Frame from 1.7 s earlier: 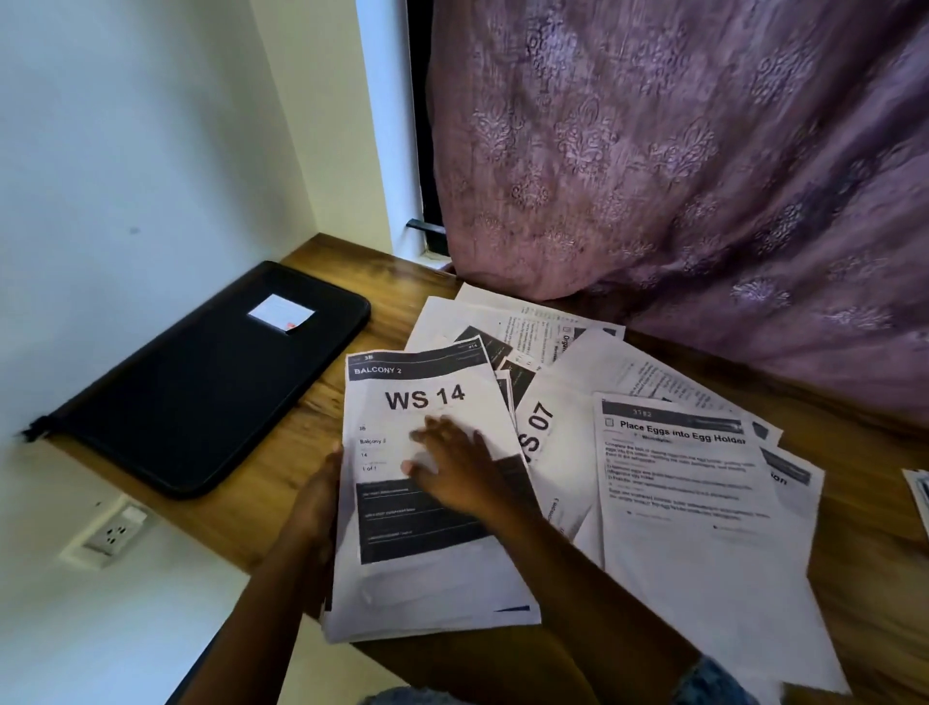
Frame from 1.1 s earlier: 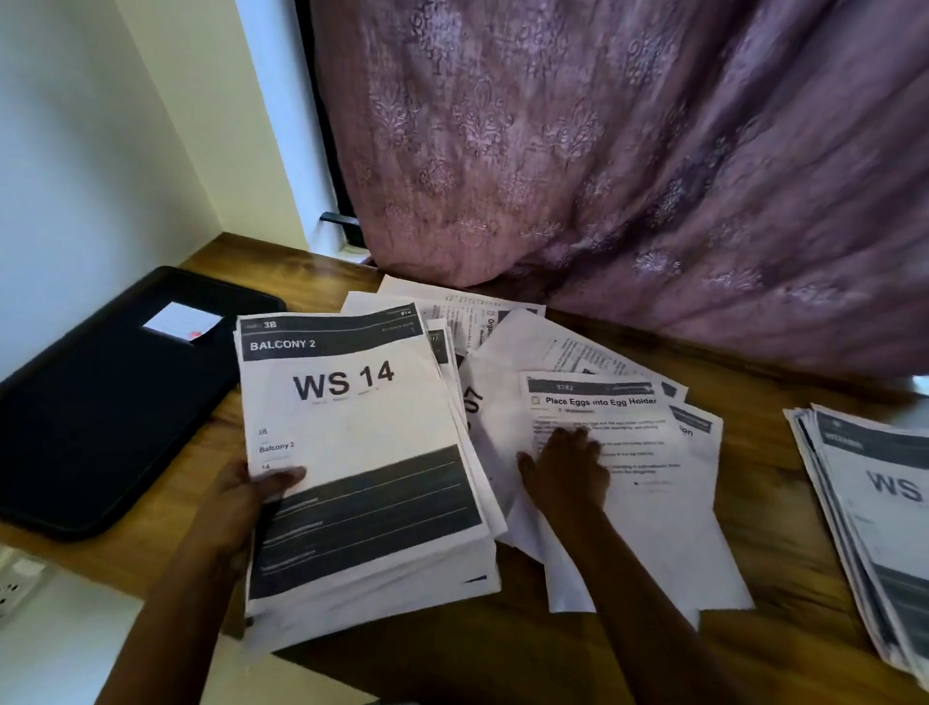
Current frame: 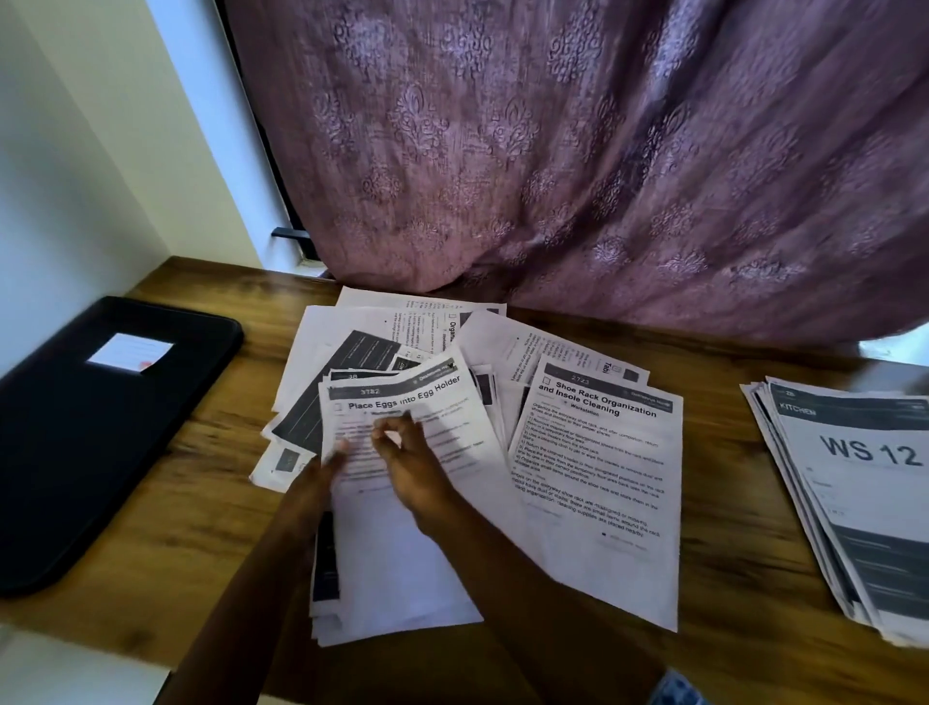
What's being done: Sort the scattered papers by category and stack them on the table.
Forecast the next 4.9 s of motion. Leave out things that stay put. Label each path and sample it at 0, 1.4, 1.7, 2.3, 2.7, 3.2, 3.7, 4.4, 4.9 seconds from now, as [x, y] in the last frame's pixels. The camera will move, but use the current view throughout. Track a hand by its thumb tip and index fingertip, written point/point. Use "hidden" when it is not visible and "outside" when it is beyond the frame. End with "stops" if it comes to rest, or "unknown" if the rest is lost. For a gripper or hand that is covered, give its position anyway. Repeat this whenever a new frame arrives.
paper stack topped by WS 14 sheet: [399, 531] [420, 522] [513, 469] outside outside hidden hidden hidden hidden
Place Eggs into Egg Holder sheet: [424, 487] [368, 460] [415, 378] hidden hidden hidden hidden hidden hidden
Shoe Rack Organization sheet: [595, 483] [459, 499] [560, 457] outside [903, 480] stops
WS 07 Bedroom 3 sheet: [550, 448] [550, 448] [550, 448] [550, 448] [550, 448] [482, 442] [505, 475] [563, 469] [516, 396]
Return Dining Chairs sheet: [537, 353] [537, 353] [537, 353] [537, 353] [537, 353] [537, 353] [537, 353] [545, 367] [559, 384]
left hand: [350, 446]/[361, 448] [387, 493]/[386, 460] [431, 440]/[425, 398] [845, 470]/[802, 399] [678, 431]/[643, 395] [383, 461]/[340, 423] [398, 455]/[396, 442] [555, 338]/[543, 327] [509, 359]/[514, 340]
right hand: [370, 432]/[368, 431] [427, 464]/[430, 425] [565, 444]/[565, 413] outside [748, 438]/[773, 402] [506, 425]/[513, 371] [511, 427]/[511, 391] [629, 498]/[642, 489] [540, 454]/[555, 430]

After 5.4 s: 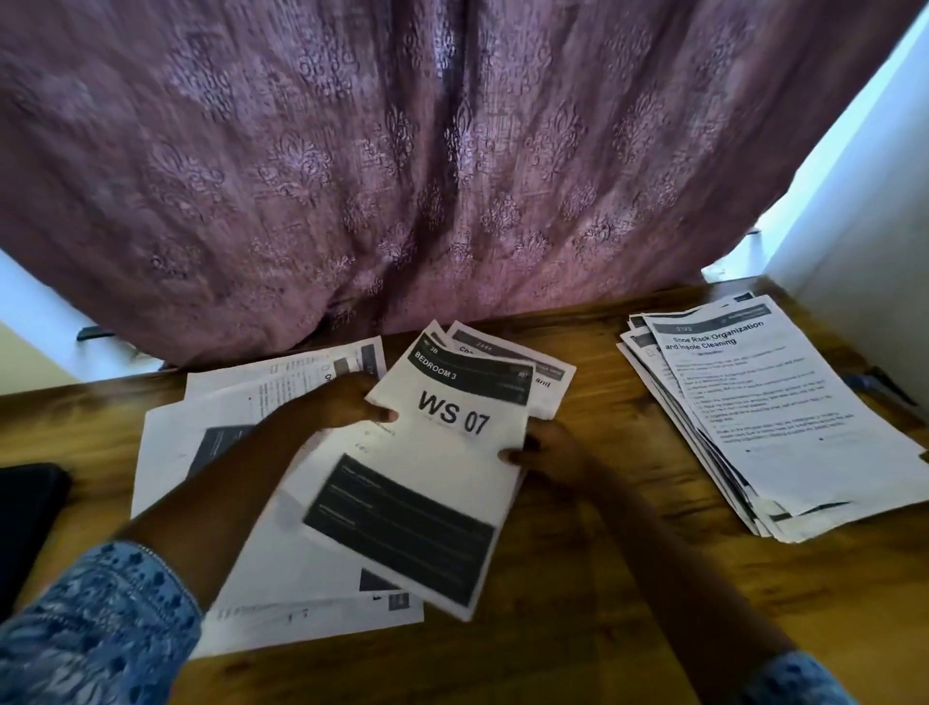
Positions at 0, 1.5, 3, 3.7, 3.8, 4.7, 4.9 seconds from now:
WS 07 Bedroom 3 sheet: [433, 465] [282, 544] [566, 386] [503, 429] [417, 479] outside outside
WS 13 Balcony 1 sheet: [290, 538] hidden [297, 494] [210, 567] [204, 591] hidden hidden
Mirror Cleaning sheets: hidden hidden hidden [355, 493] [353, 496] [334, 522] [353, 479]
Charging Small Items sheet: [530, 385] hidden [442, 392] stops
left hand: [394, 421]/[398, 406] [306, 497]/[306, 432] [247, 476]/[246, 466] [150, 600]/[153, 590] [160, 614]/[163, 598] outside outside
right hand: [501, 452]/[495, 431] [344, 576]/[359, 569] [603, 390]/[609, 390] [551, 417]/[544, 396] [473, 439]/[468, 431] [355, 480]/[374, 452] [375, 438]/[376, 424]

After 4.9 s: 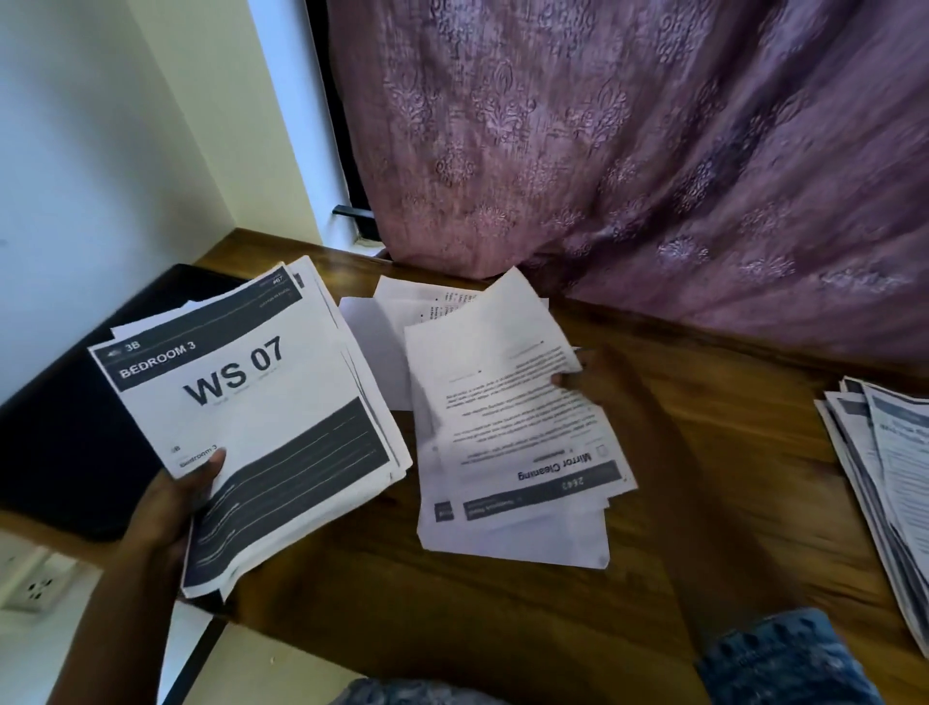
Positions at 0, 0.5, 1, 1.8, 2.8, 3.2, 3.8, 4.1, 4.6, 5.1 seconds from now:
WS 07 Bedroom 3 sheet: [250, 414] [282, 403] [264, 395] [538, 486] [605, 492] [605, 492] [605, 492] [605, 492] hidden hidden
Mirror Cleaning sheets: [511, 407] [589, 408] [588, 422] hidden hidden hidden hidden hidden hidden hidden
Organize Napkins sheet: [385, 342] [385, 342] [385, 342] [385, 342] [438, 355] [409, 361] [482, 395] [615, 503] [639, 531] outside
Clean Door Panel sheet: [428, 294] [428, 294] [428, 294] [428, 294] [506, 299] [503, 319] [572, 314] [650, 426] [644, 433] outside
left hand: [224, 456]/[225, 437] [264, 438]/[276, 423] [256, 433]/[261, 411] [482, 461]/[459, 440] [477, 336]/[480, 295] [441, 324]/[451, 311] [528, 346]/[532, 333] [573, 412]/[564, 394] [560, 450]/[535, 411] [830, 485]/[781, 435]
right hand: [547, 381]/[549, 370] [623, 391]/[613, 377] [575, 331]/[558, 329] [604, 455]/[624, 442] [561, 417]/[587, 396] [570, 418]/[595, 397] [640, 401]/[631, 394] [737, 453]/[715, 465] [658, 481]/[696, 459] [917, 501]/[917, 460]

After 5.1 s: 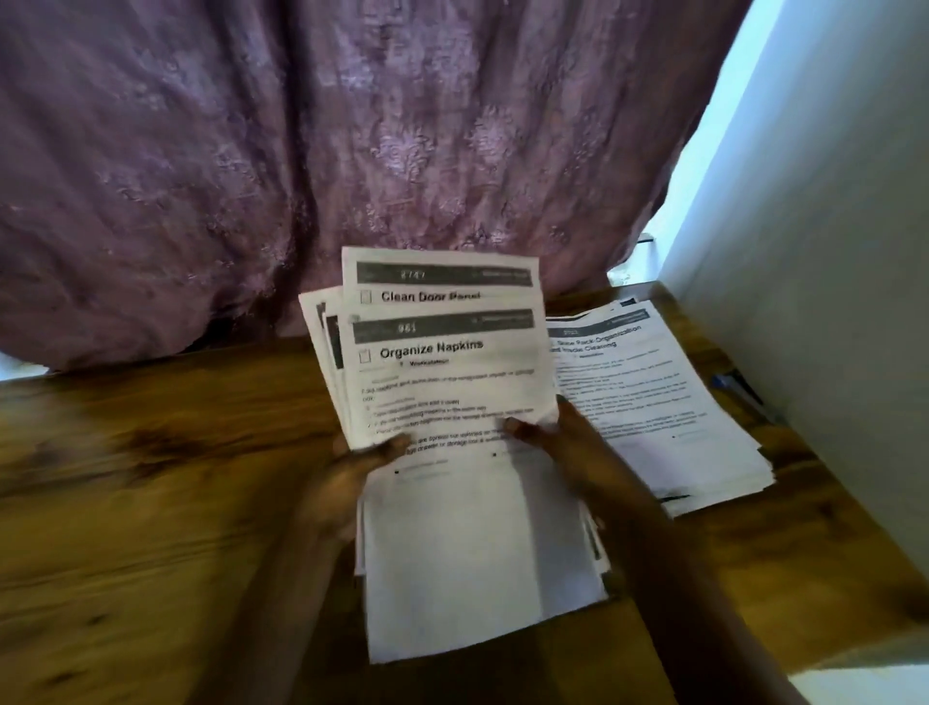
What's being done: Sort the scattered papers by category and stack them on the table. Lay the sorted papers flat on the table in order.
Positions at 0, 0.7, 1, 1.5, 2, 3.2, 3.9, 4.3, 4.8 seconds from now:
Organize Napkins sheet: [467, 480] [634, 412] [618, 428] [569, 447] [262, 368] [237, 467] [189, 400] [238, 437] [191, 469]
Clean Door Panel sheet: [447, 334] [614, 318] [603, 322] [566, 304] [217, 214] hidden hidden hidden hidden
thick stack of printed papers: [653, 414] [597, 440] [580, 448] [534, 450] [311, 341] [335, 421] [324, 357] [332, 404] [313, 421]
left hand: [423, 449]/[409, 412] [589, 393]/[519, 367] [560, 407]/[542, 394] [529, 434]/[501, 398] [175, 360]/[92, 299] [197, 351]/[217, 240] [135, 381]/[86, 334] [157, 428]/[160, 375] [187, 416]/[143, 377]
right hand: [500, 426]/[508, 387] [657, 384]/[677, 364] [631, 397]/[658, 384] [598, 400]/[619, 373] [338, 353]/[370, 304] [286, 414]/[325, 365] [296, 360]/[309, 318] [305, 392]/[359, 339] [126, 347]/[104, 224]

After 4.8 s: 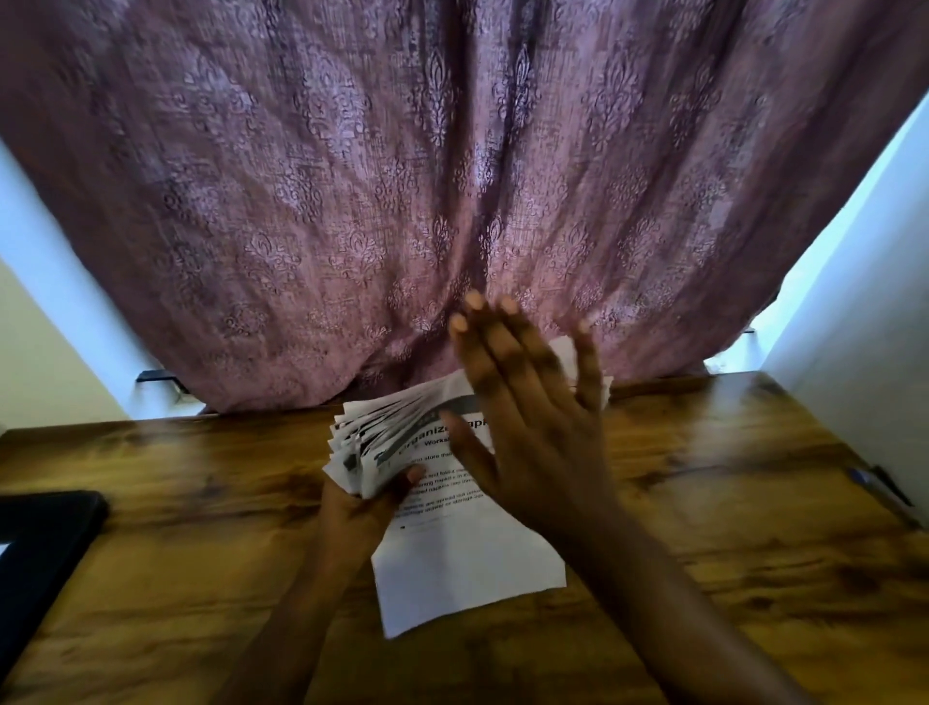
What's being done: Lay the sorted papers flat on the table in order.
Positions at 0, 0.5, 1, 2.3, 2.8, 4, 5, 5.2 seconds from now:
Organize Napkins sheet: [464, 509] [464, 521] [475, 457] [520, 638] [554, 629] [301, 591] [333, 591] [330, 592]
thick stack of printed papers: [464, 480] [464, 500] [475, 438] [523, 644] [559, 633] [589, 634] stops
left hand: [426, 463]/[407, 425] [416, 481]/[405, 438] [424, 446]/[407, 424] [441, 590]/[440, 580] [477, 578]/[473, 565] [294, 588]/[252, 542] [367, 576]/[335, 534] [476, 584]/[455, 535]
right hand: [445, 401]/[464, 309] [508, 407]/[543, 317] [540, 442]/[553, 411] [574, 589]/[587, 565] [607, 555]/[632, 565] [340, 560]/[361, 501] [421, 541]/[428, 503] [571, 527]/[585, 501]

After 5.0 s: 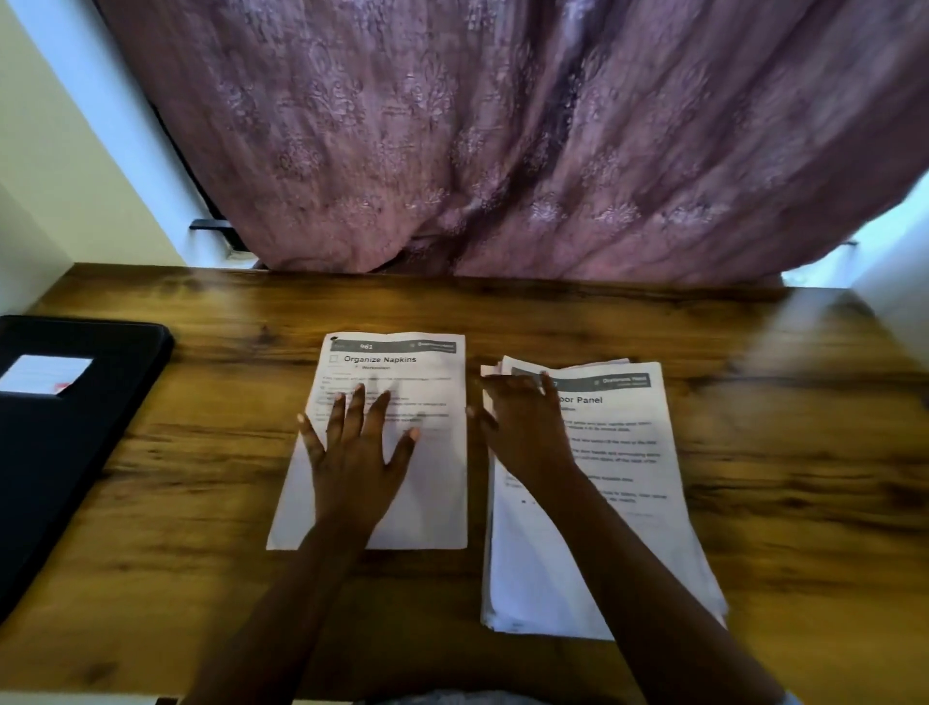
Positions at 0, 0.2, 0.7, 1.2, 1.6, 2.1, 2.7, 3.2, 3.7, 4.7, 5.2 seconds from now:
WS 07 Bedroom 3 sheet: hidden hidden hidden hidden [651, 485] [651, 485] [651, 485] [614, 479] [580, 469] [714, 404] [686, 384]
Clean Door Panel sheet: [595, 494] [590, 495] [612, 497] [669, 463] [498, 391] [391, 438] stops
left hand: [415, 425]/[385, 387] [520, 444]/[503, 399] [550, 449]/[527, 408] [585, 443]/[547, 396] [424, 399]/[406, 365] [336, 438]/[295, 396] [377, 437]/[348, 398] [581, 446]/[551, 401] [554, 449]/[530, 406] [741, 390]/[720, 375] [716, 380]/[697, 363]
right hand: [468, 401]/[477, 369] [619, 410]/[636, 388] [673, 433]/[686, 429] [740, 403]/[729, 403] [575, 320]/[569, 320] [450, 384]/[469, 360] [413, 403]/[437, 359] [677, 430]/[722, 416] [683, 436]/[689, 438] outside outside

